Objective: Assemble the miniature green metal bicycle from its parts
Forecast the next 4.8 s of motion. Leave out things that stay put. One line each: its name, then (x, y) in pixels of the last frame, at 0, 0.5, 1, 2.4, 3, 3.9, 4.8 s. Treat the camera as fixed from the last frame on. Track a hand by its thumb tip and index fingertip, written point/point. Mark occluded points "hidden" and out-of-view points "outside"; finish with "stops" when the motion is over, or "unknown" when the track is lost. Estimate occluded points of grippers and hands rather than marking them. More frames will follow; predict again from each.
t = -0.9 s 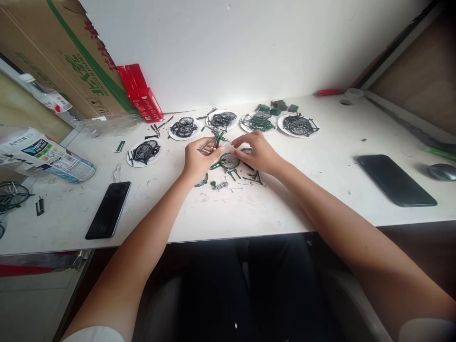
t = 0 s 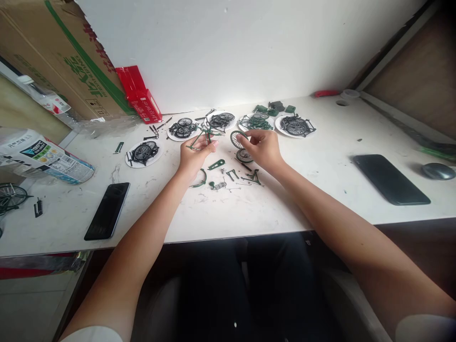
green miniature bicycle frame: (204, 136) (205, 139) (208, 142) (210, 142) (216, 144) (216, 147) (220, 148)
miniature spoked bicycle wheel: (238, 140) (234, 134) (238, 131) (223, 141) (225, 144) stops
left hand: (221, 143)/(213, 137) (222, 143)/(215, 139) (224, 145)/(218, 142) (225, 146)/(219, 145) (229, 151)/(224, 149) stops
right hand: (236, 135)/(240, 142) (241, 129)/(238, 131) (242, 130)/(248, 114) (227, 147)/(227, 140) (227, 142)/(235, 152) (230, 147)/(232, 151) (229, 143)/(232, 157)

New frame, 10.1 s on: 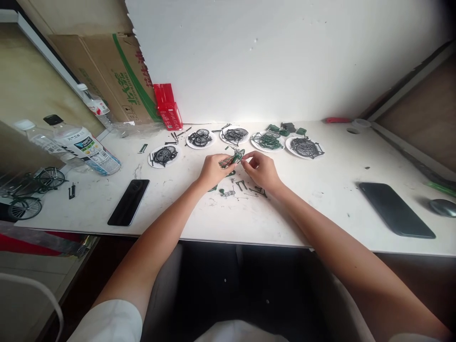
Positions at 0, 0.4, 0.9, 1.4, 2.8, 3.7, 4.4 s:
green miniature bicycle frame: (233, 159) (231, 157) (231, 155) (228, 161) (227, 167) (230, 172) (236, 175)
miniature spoked bicycle wheel: (239, 156) (239, 154) (239, 154) (237, 160) (236, 164) (237, 170) (245, 174)
left hand: (238, 164)/(237, 163) (237, 163)/(234, 163) (239, 161)/(234, 161) (237, 167)/(230, 168) (237, 173)/(231, 171) (235, 178)/(230, 180) (244, 183)/(236, 183)
right hand: (242, 161)/(244, 161) (241, 160)/(243, 161) (244, 157)/(243, 159) (240, 161)/(242, 166) (239, 165)/(240, 168) (239, 172)/(242, 177) (249, 177)/(252, 185)

